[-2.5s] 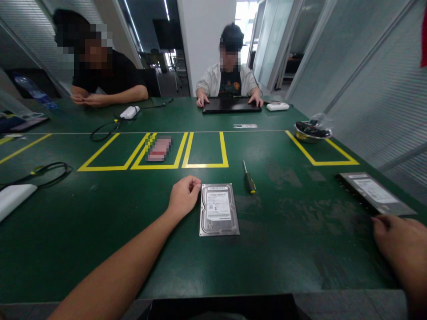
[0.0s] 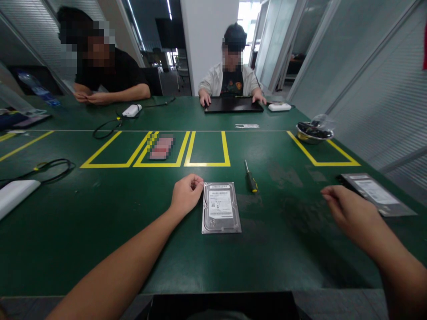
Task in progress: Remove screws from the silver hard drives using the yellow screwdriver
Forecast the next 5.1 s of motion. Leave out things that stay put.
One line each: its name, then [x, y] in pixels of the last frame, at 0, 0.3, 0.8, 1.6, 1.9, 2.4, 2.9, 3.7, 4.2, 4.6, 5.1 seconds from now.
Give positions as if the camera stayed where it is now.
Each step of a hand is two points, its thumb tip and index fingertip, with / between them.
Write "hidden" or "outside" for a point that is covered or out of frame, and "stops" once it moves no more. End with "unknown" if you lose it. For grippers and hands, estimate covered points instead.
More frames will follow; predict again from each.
left hand: [201, 183]/[202, 184] [201, 183]/[202, 184] [201, 184]/[201, 184] [222, 209]/[219, 202] [221, 210]/[219, 206] [220, 208]/[217, 208] [213, 198]/[215, 198] [207, 191]/[206, 193] stops
right hand: [324, 197]/[323, 196] [271, 202]/[266, 203] [222, 205]/[221, 207] [227, 199]/[222, 200] [224, 205]/[220, 207] [223, 205]/[218, 209] [222, 207]/[210, 196] [222, 216]/[212, 211] [226, 214]/[218, 210] [228, 209]/[225, 211] [228, 210]/[226, 212]

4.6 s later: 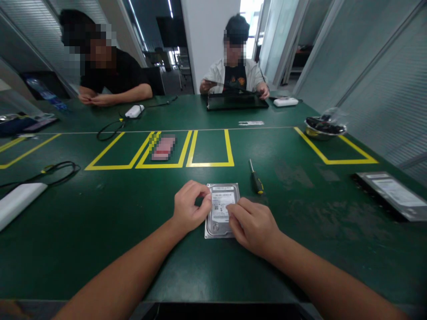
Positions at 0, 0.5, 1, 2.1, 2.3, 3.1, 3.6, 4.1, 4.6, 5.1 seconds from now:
left hand: [208, 195]/[209, 198] [207, 196]/[209, 197] [209, 189]/[209, 189] [207, 214]/[207, 214] [205, 217]/[205, 218] [208, 221]/[209, 224] [208, 237]/[210, 239] [208, 239]/[209, 240] stops
right hand: [232, 215]/[229, 216] [232, 215]/[230, 217] [235, 209]/[233, 209] [235, 205]/[233, 206] [233, 206]/[233, 208] [232, 207]/[234, 210] [232, 208]/[232, 211] [234, 205]/[233, 206] [255, 187]/[257, 185] [255, 190]/[258, 185]

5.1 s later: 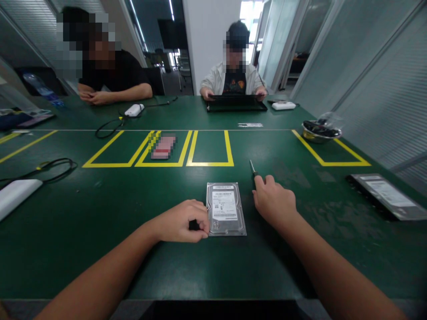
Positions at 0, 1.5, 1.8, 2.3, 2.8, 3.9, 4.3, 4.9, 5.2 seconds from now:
yellow and black screwdriver: [256, 176] [257, 177] [256, 177] [260, 167] [293, 147] [220, 191] [212, 196] [212, 197] [219, 194]
left hand: [206, 237]/[207, 238] [203, 235]/[204, 239] [204, 236]/[206, 239] [204, 237]/[206, 238] [204, 238]/[206, 237] [205, 239]/[206, 235] [204, 237]/[211, 229] [207, 238]/[210, 231] [207, 238]/[210, 233]
right hand: [256, 189]/[258, 184] [257, 180]/[255, 172] [256, 180]/[254, 171] [260, 172]/[261, 162] [298, 144]/[288, 130] [217, 208]/[212, 181] [210, 213]/[204, 189] [209, 215]/[205, 194] [218, 211]/[212, 187]

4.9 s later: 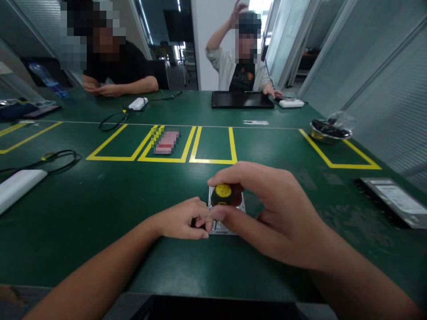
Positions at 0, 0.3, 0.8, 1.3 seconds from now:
yellow and black screwdriver: [222, 198] [230, 195] stops
right hand: [215, 216]/[211, 193] [225, 212]/[219, 186] [229, 216]/[220, 189] [227, 214]/[218, 190]

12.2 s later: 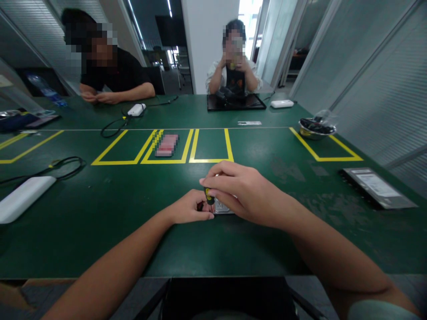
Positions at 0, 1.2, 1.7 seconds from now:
yellow and black screwdriver: [209, 196] [209, 207] [211, 203]
right hand: [215, 192]/[203, 190] [211, 201]/[200, 199] [214, 196]/[203, 194]

